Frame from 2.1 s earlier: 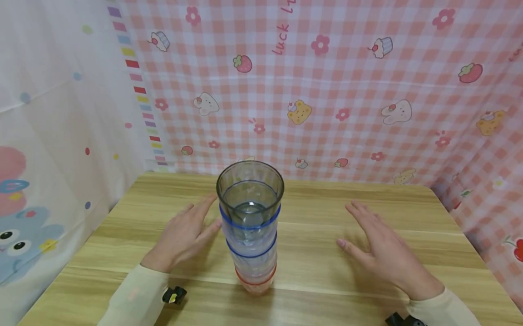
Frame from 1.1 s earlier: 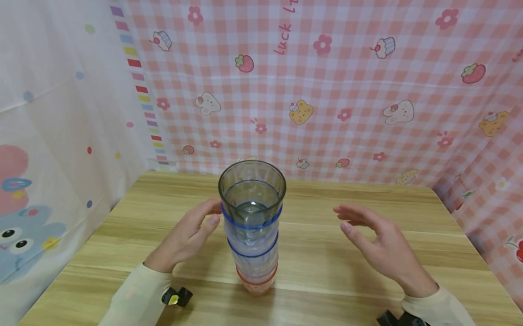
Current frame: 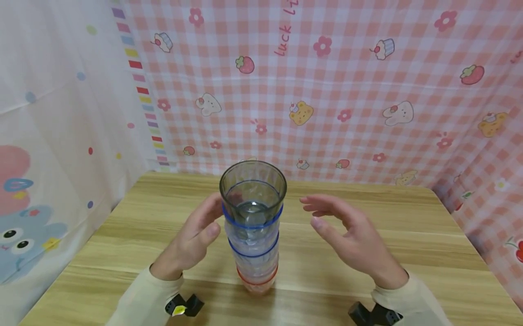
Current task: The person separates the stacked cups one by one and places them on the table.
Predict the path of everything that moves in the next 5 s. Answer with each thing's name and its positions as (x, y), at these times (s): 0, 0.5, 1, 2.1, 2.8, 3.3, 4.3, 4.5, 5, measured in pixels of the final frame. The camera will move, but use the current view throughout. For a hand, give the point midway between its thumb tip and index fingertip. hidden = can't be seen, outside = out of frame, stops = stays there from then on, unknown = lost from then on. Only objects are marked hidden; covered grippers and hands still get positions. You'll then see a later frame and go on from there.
smoky gray plastic cup: (253, 196) (253, 196) (253, 196) (253, 194) (259, 181) (266, 167) (313, 162) (321, 163) (329, 172)
left hand: (230, 202) (240, 200) (247, 201) (253, 205) stops
right hand: (305, 206) (294, 202) (286, 194) (253, 192) (260, 179) (265, 164) (312, 156) (320, 158) (327, 166)

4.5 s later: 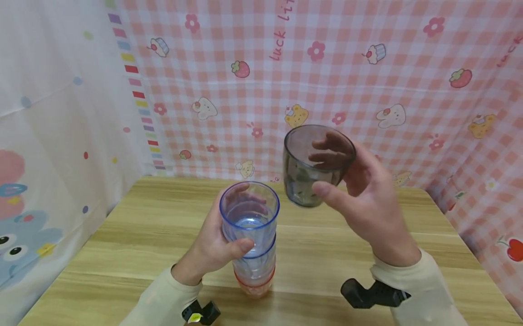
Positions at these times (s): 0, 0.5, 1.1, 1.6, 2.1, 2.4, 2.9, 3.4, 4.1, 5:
smoky gray plastic cup: (316, 165) (324, 174) (332, 183) (337, 192) (342, 202) (346, 206) (349, 210) (352, 215) (361, 213) (372, 205)
right hand: (314, 160) (321, 167) (329, 177) (335, 185) (339, 195) (342, 199) (346, 204) (349, 210) (359, 207) (373, 201)

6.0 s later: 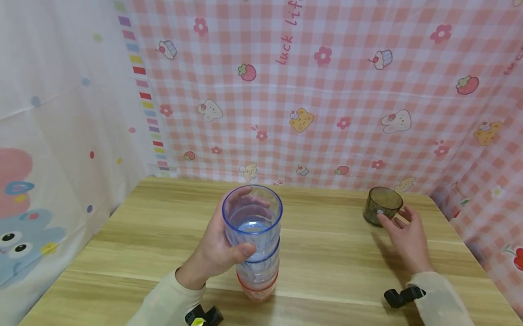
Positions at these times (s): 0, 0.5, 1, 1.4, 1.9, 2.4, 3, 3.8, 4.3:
left hand: (253, 211) (254, 211) (253, 210) (253, 211) (253, 210) (253, 211) (254, 214) (255, 220) (256, 222)
right hand: (386, 206) (390, 207) (387, 203) (372, 201) (354, 200) (337, 203) (319, 209) (293, 215) (285, 215)

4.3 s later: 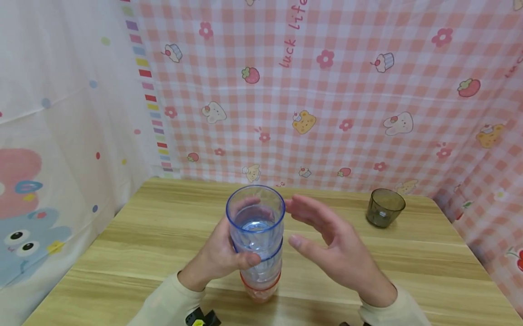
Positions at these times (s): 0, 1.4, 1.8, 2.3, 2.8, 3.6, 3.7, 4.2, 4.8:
translucent blue plastic cup: (256, 223) (256, 222) (256, 221) (257, 216) (259, 201) (282, 194) (287, 195) (304, 191) (324, 194)
right hand: (288, 215) (264, 214) (262, 212) (263, 209) (265, 196) (286, 189) (291, 189) (307, 185) (325, 188)

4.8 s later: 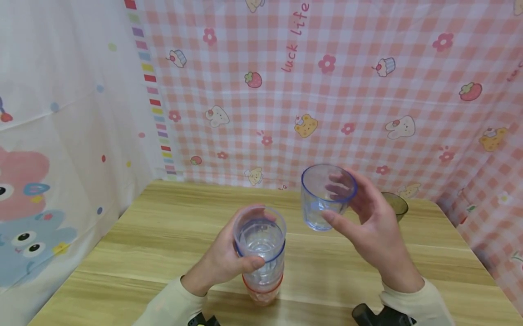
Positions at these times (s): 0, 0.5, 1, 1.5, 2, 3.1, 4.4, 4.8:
translucent blue plastic cup: (326, 197) (334, 201) (335, 206) (338, 208) (342, 211) (346, 216) (349, 215) (351, 212)
right hand: (327, 191) (333, 196) (335, 200) (338, 201) (341, 203) (346, 209) stops

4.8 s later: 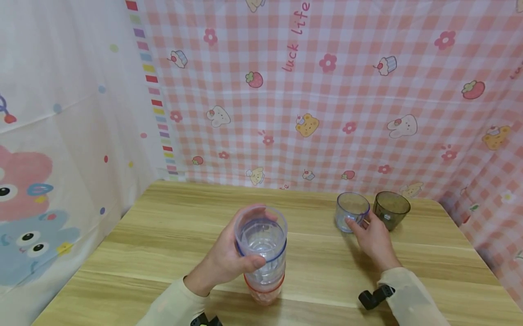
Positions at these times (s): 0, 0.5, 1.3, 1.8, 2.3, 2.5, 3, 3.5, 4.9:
right hand: (350, 210) (353, 210) (358, 215) (351, 213) (346, 212) (344, 212) (339, 210) (333, 211) (310, 218)

